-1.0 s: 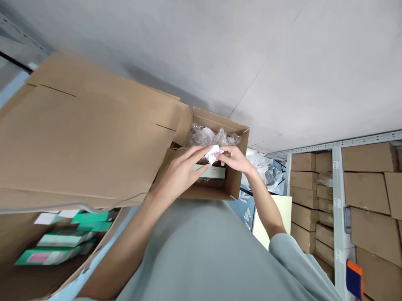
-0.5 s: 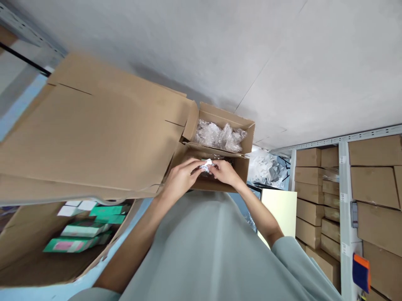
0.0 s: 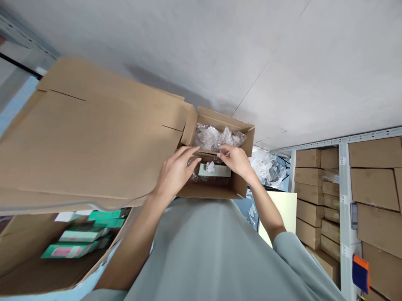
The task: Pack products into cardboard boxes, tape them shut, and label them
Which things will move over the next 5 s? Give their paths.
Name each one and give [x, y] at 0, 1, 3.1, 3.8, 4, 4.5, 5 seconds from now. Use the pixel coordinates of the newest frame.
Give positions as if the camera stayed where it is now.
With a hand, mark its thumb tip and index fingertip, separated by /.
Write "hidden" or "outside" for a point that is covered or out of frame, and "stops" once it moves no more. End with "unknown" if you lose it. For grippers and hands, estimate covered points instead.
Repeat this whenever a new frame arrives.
small cardboard shipping box: [209, 176] [209, 176] [209, 175] [237, 205] [256, 223] [299, 253] [303, 249]
piece of bubble wrap: [227, 137] [239, 148] [216, 169] [245, 197] [261, 218] [306, 256] [308, 250]
left hand: [197, 159]/[200, 148] [237, 156]/[237, 148] [172, 174]/[169, 170] [209, 190]/[206, 191] [238, 202]/[233, 202] [299, 231]/[293, 228] [307, 229]/[303, 226]
right hand: [218, 155]/[216, 149] [239, 152]/[238, 152] [247, 181]/[247, 180] [273, 229]/[269, 235] [287, 253]/[280, 257] [309, 298]/[305, 299] [309, 288]/[306, 289]

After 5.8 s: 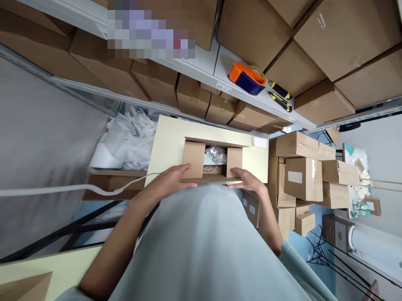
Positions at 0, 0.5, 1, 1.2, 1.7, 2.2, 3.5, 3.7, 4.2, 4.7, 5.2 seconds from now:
small cardboard shipping box: [213, 161] [213, 158] [212, 160] [212, 160] [224, 160] [223, 158] stops
orange and blue tape dispenser: [247, 79] [247, 79] [247, 79] [247, 79] [247, 79] [247, 79] [245, 104] [242, 129] [245, 147] [243, 158] [253, 159]
left hand: [196, 183]/[192, 166] [195, 163]/[187, 135] [194, 163]/[192, 154] [190, 157]/[188, 156] [201, 157]/[199, 155] [200, 154]/[203, 153] [230, 126]/[231, 122] [233, 143]/[234, 141] [234, 163]/[236, 159] [232, 169]/[237, 160] [233, 177]/[249, 174]
right hand: [229, 184]/[230, 171] [236, 165]/[246, 147] [242, 166]/[239, 164] [241, 164]/[239, 164] [249, 161]/[249, 162] [251, 160]/[251, 160] [246, 113]/[243, 108] [242, 141]/[237, 134] [244, 157]/[231, 154] [240, 169]/[240, 168] [250, 167]/[249, 171]

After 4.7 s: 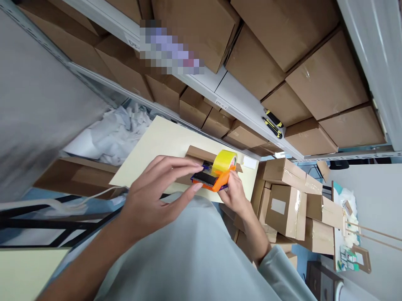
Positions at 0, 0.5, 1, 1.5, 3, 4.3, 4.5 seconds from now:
small cardboard shipping box: [204, 161] [204, 161] [204, 161] [204, 161] [199, 167] [198, 169] [203, 168]
orange and blue tape dispenser: [217, 171] [226, 175] [222, 180] [208, 197] [219, 169] [213, 173] [213, 172]
left hand: [197, 179]/[204, 170] [195, 188]/[213, 188] [187, 193]/[211, 189] [181, 199]/[187, 181] [176, 162]/[173, 157] [177, 165]/[177, 164] [183, 162]/[187, 167]
right hand: [216, 185]/[215, 184] [226, 184]/[224, 188] [227, 187]/[222, 193] [208, 215]/[213, 206] [217, 174]/[223, 176] [208, 181]/[216, 180] [208, 181]/[217, 181]

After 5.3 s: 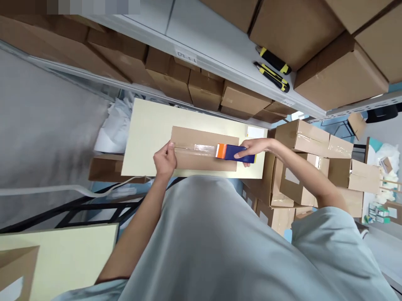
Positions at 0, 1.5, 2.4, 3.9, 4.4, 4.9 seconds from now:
small cardboard shipping box: [204, 150] [200, 149] hidden [197, 153] [205, 151] [203, 149]
orange and blue tape dispenser: [236, 153] [259, 156] [254, 155] [215, 31] [217, 41] [217, 41]
right hand: [233, 162]/[244, 165] [264, 162]/[265, 162] [251, 161]/[253, 163] [221, 59]/[229, 38] [237, 160]/[241, 150] [233, 151]/[236, 145]

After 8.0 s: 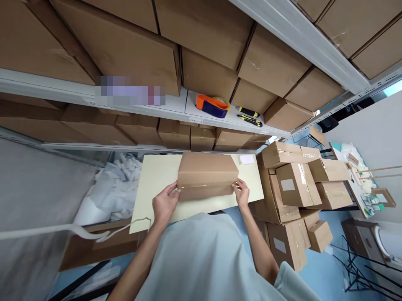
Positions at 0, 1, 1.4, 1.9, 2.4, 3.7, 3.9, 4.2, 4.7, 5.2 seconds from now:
white adhesive label: [247, 159] [247, 159] [247, 159] [247, 159] [249, 158] [253, 163] [254, 163] [258, 166] [268, 170] [213, 182]
left hand: [179, 190]/[178, 184] [191, 191]/[182, 178] [243, 169]/[240, 162] [246, 171]/[243, 166] [246, 165]/[247, 159] [247, 162]/[248, 160] [247, 162]/[248, 160] [248, 163]/[248, 159] [258, 166]/[255, 163] [215, 180]/[216, 181]
right hand: [233, 184]/[233, 181] [243, 184]/[241, 181] [240, 165]/[239, 159] [240, 164]/[237, 163] unknown

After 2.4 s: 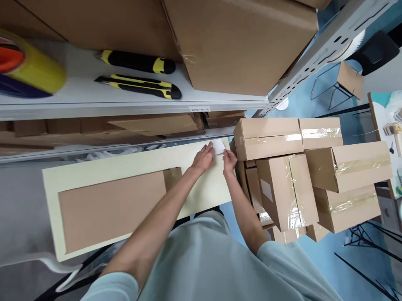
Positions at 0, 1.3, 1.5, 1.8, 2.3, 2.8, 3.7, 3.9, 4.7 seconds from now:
white adhesive label: [217, 147] [226, 152] [227, 153] [231, 158] [230, 178] [71, 248] outside outside outside
left hand: [210, 159]/[214, 147] [214, 153]/[219, 148] [214, 154]/[219, 147] [215, 155]/[220, 146] [213, 171]/[217, 162] outside/[73, 248] outside outside outside

